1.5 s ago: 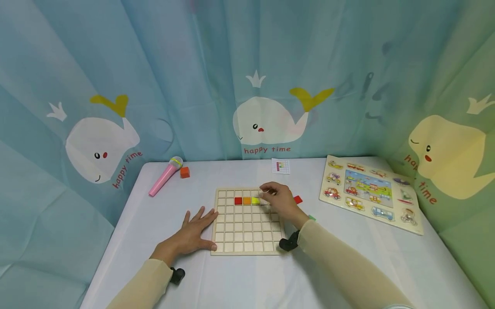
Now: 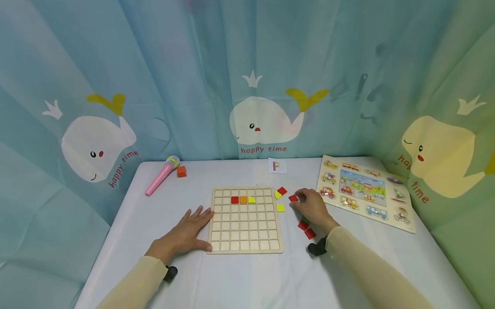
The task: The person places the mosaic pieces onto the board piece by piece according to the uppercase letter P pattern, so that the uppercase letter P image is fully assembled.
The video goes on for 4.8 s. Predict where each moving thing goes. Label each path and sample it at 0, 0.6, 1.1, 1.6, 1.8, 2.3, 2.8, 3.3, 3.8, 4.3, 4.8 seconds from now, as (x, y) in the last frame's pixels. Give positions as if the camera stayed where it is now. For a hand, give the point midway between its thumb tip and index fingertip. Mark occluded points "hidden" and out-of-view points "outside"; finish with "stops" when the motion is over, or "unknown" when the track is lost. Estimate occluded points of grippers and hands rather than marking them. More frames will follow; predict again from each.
red square mosaic tile: (293, 198) (291, 200) (293, 196) (290, 194) (286, 194) (274, 192) (259, 191) (242, 194) (237, 200) (236, 205) (234, 207)
right hand: (303, 199) (302, 201) (304, 197) (302, 194) (298, 193) (285, 192) (269, 192) (252, 195) (248, 201) (246, 205) (245, 206)

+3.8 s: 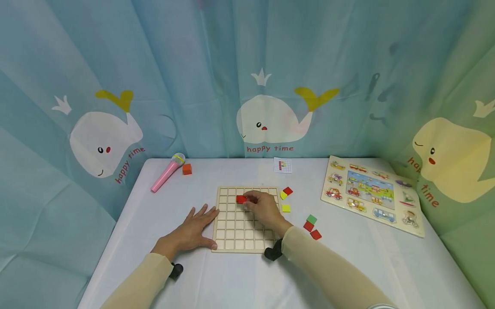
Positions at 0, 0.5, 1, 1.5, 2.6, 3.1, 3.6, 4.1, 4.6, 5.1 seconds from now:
right hand: (253, 200) (252, 205) (250, 206) (249, 207) (250, 207) (250, 205) (255, 199) (283, 188) (296, 191) (301, 194)

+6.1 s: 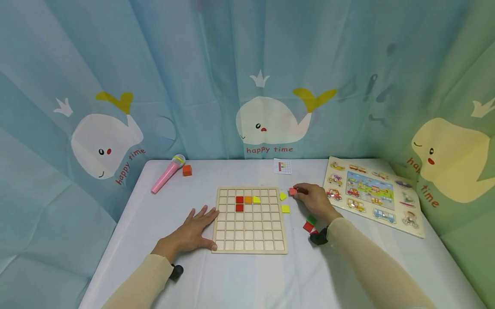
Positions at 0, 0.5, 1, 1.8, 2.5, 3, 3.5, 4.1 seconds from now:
red square mosaic tile: (292, 191) (290, 192) (284, 193) (266, 200) (253, 205) (246, 207) (242, 211) (240, 215)
right hand: (303, 191) (302, 192) (295, 194) (276, 201) (263, 206) (256, 209) (252, 213) (250, 216)

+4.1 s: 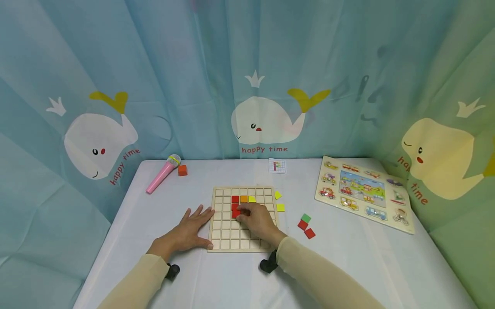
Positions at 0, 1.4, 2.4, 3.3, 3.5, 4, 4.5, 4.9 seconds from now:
right hand: (246, 215) (245, 216) (246, 214) (270, 202) (285, 205) (313, 219) (316, 231) (318, 229)

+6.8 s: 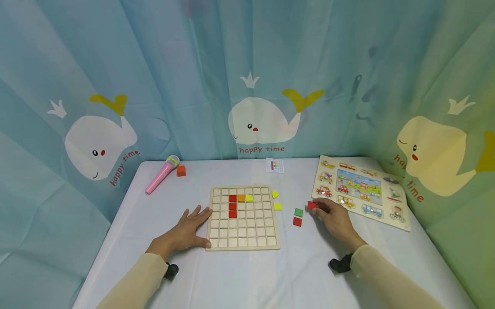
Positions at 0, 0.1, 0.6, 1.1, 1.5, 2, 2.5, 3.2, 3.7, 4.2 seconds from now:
red square mosaic tile: (312, 205) (311, 205) (302, 204) (289, 201) (275, 201) (258, 204) (247, 209) (242, 212) (239, 214) (236, 216)
right hand: (323, 206) (322, 206) (315, 205) (300, 202) (285, 202) (268, 206) (258, 211) (252, 214) (250, 216) (246, 219)

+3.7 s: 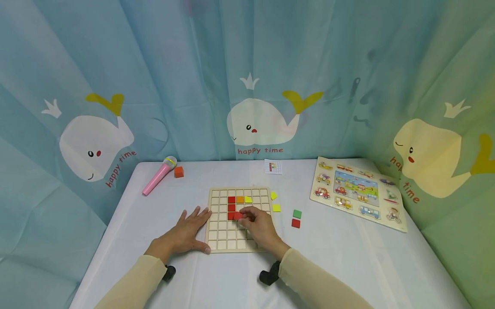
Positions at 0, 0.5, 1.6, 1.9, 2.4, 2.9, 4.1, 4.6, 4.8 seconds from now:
red square mosaic tile: (238, 215) (234, 218) (233, 222) stops
right hand: (249, 217) (245, 220) (244, 223) (243, 223) (243, 224) (242, 225) (252, 214) (279, 210) (290, 211)

